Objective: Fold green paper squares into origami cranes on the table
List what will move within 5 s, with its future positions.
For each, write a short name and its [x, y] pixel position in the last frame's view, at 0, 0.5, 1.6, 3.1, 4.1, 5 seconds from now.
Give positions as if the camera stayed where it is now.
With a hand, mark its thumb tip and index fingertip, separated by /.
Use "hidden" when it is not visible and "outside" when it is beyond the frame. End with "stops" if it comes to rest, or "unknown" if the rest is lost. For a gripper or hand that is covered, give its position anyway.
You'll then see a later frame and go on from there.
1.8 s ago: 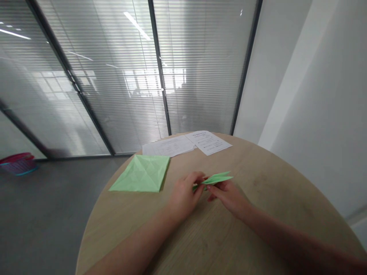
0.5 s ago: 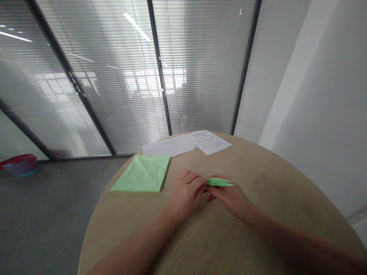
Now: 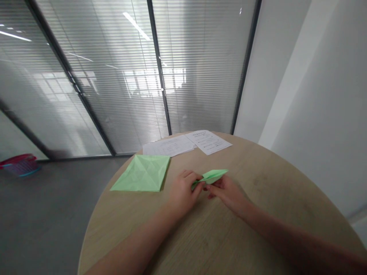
green origami crane: [212, 176] [204, 172] [206, 183] [204, 190] [206, 200] [206, 203]
left hand: [202, 183]/[203, 184] [202, 176]/[201, 180] [209, 180]/[202, 185] [204, 177]/[201, 182] [208, 182]/[205, 187] [186, 163]/[184, 167]
right hand: [203, 186]/[204, 183] [205, 186]/[204, 181] [206, 184]/[209, 184] [203, 186]/[202, 188] [201, 192]/[202, 197] [199, 196]/[202, 200]

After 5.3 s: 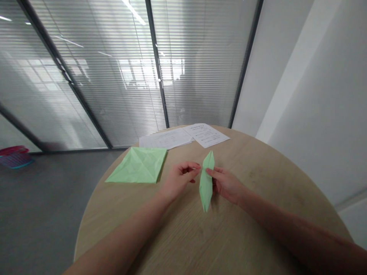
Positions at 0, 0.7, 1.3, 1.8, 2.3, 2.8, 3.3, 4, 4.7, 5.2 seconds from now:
green origami crane: [206, 182] [203, 184] [198, 178] [200, 184] [204, 183] [198, 177] [203, 176] [202, 178] [208, 167] [209, 164]
thin white stick: [194, 169] [204, 177] hidden hidden [194, 173] hidden hidden hidden hidden hidden
left hand: [201, 171]/[201, 170] [201, 177]/[204, 179] [199, 172]/[193, 173] [200, 170]/[199, 177] [197, 174]/[196, 172] [196, 175]/[192, 159] [197, 175]/[205, 164] [197, 173]/[203, 164] [197, 174]/[202, 168] [199, 176]/[201, 171]
right hand: [204, 169]/[203, 174] [205, 169]/[203, 175] [200, 175]/[199, 177] [201, 175]/[201, 183] [202, 174]/[205, 180] [201, 180]/[196, 170] [204, 178]/[200, 169] [205, 175]/[203, 170] [205, 173]/[201, 173] [204, 173]/[201, 176]

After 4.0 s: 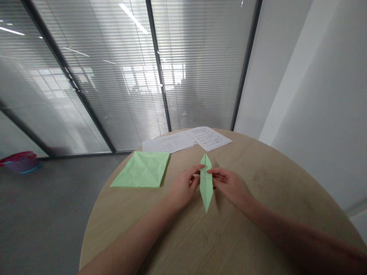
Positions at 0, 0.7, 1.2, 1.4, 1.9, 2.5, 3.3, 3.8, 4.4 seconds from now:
green origami crane: [206, 182] [211, 170] [212, 168] [211, 168] [214, 173] [207, 170] [207, 170] [204, 173] [207, 168]
left hand: [200, 177]/[206, 168] [200, 178]/[205, 172] [202, 179]/[204, 175] [203, 180]/[204, 177] [200, 176]/[203, 173] [202, 177]/[206, 174] [204, 175]/[204, 179] [204, 173]/[201, 181] [204, 176]/[200, 186]
right hand: [208, 178]/[206, 174] [208, 177]/[205, 177] [207, 177]/[205, 180] [208, 177]/[205, 180] [207, 178]/[206, 176] [207, 179]/[206, 175] [206, 177]/[206, 181] [204, 179]/[203, 183] [203, 179]/[204, 184]

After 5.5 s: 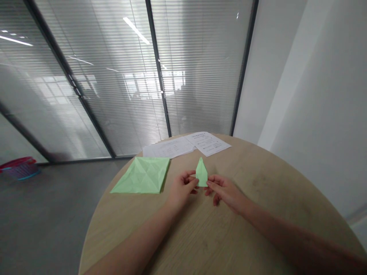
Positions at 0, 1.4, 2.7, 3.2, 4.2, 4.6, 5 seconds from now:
green origami crane: [201, 173] [206, 179] [202, 176] [202, 174] [206, 173] [207, 175] [205, 179]
left hand: [201, 180]/[199, 173] [201, 185]/[204, 186] [203, 184]/[203, 184] [205, 180]/[204, 186] [200, 182]/[197, 180] [201, 184]/[205, 182] [199, 184]/[203, 184]
right hand: [204, 182]/[204, 185] [202, 191]/[201, 183] [204, 186]/[207, 184] [205, 185]/[208, 188] [204, 184]/[206, 181] [205, 183]/[206, 178] [209, 176]/[207, 182]

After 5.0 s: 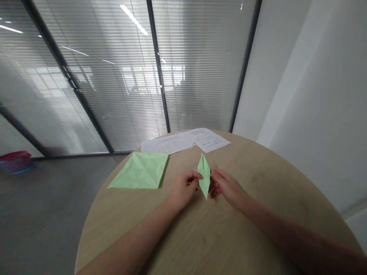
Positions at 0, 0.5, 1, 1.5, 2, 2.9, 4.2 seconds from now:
left hand: [198, 181]/[202, 181] [204, 178]/[202, 178] [204, 178]/[202, 183] [202, 179]/[201, 182] [205, 180]/[204, 183] [200, 179]/[200, 172] [202, 178]/[201, 174]
right hand: [208, 173]/[206, 179] [204, 181]/[204, 177] [204, 179]/[206, 187] [207, 183]/[205, 185] [205, 183]/[210, 183] [206, 180]/[209, 172] [204, 181]/[203, 183]

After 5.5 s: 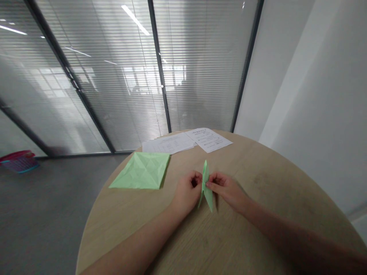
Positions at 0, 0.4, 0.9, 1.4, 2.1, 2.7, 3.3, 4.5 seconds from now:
green origami crane: [206, 186] [208, 186] [206, 189] [206, 195] [206, 191] [205, 192] [206, 192] [208, 185]
left hand: [204, 183]/[203, 185] [200, 175]/[198, 173] [203, 181]/[200, 169] [196, 175]/[200, 166] [197, 176]/[200, 174] [201, 174]/[196, 173] [202, 173]/[200, 178] [206, 178]/[203, 183]
right hand: [204, 185]/[209, 186] [205, 183]/[213, 176] [201, 187]/[201, 182] [201, 194]/[201, 194] [201, 191]/[201, 190] [201, 193]/[206, 196] [201, 191]/[202, 192] [204, 183]/[203, 182]

